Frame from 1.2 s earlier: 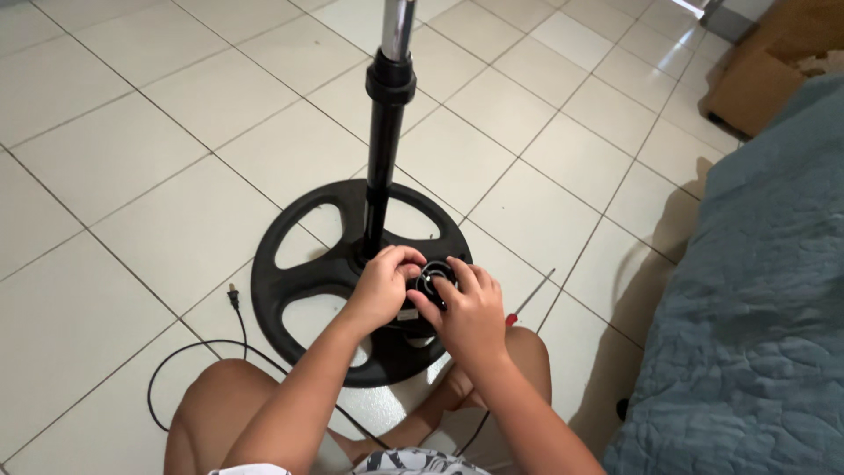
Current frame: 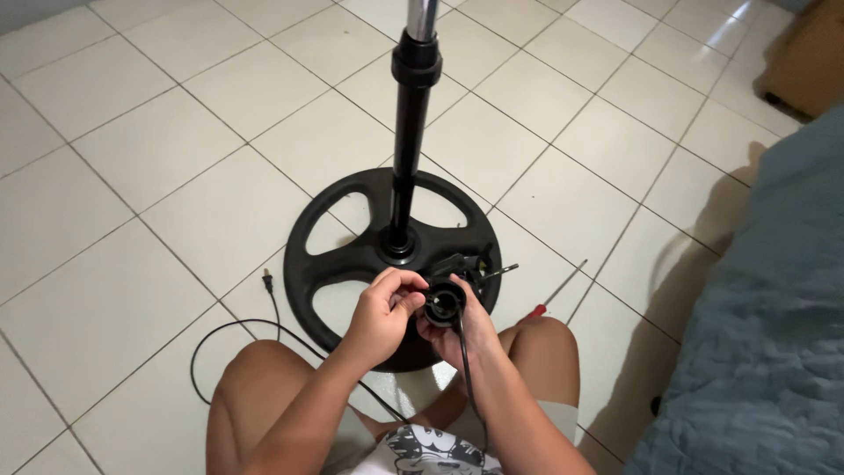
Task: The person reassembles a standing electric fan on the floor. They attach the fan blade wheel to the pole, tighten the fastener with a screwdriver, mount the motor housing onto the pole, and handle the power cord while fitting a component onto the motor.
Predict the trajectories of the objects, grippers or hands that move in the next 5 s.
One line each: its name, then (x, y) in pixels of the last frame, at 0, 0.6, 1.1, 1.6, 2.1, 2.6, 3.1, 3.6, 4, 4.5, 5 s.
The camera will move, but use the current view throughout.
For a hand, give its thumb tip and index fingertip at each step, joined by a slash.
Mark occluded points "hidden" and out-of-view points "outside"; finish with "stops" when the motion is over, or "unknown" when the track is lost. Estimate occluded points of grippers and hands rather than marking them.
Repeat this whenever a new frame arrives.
black fan motor housing: (444, 298) (451, 296) (428, 303) (430, 312) (427, 316) stops
left hand: (419, 297)/(421, 290) (426, 294)/(428, 286) (405, 301)/(403, 300) (409, 314)/(401, 322) (406, 307)/(404, 327) (402, 297)/(402, 324) (400, 313)/(404, 310) (398, 314)/(400, 304) (395, 312)/(393, 305) stops
right hand: (456, 276)/(437, 289) (461, 267)/(441, 285) (434, 283)/(416, 303) (439, 292)/(419, 318) (434, 294)/(419, 323) (442, 297)/(422, 327) (439, 298)/(419, 327) stops

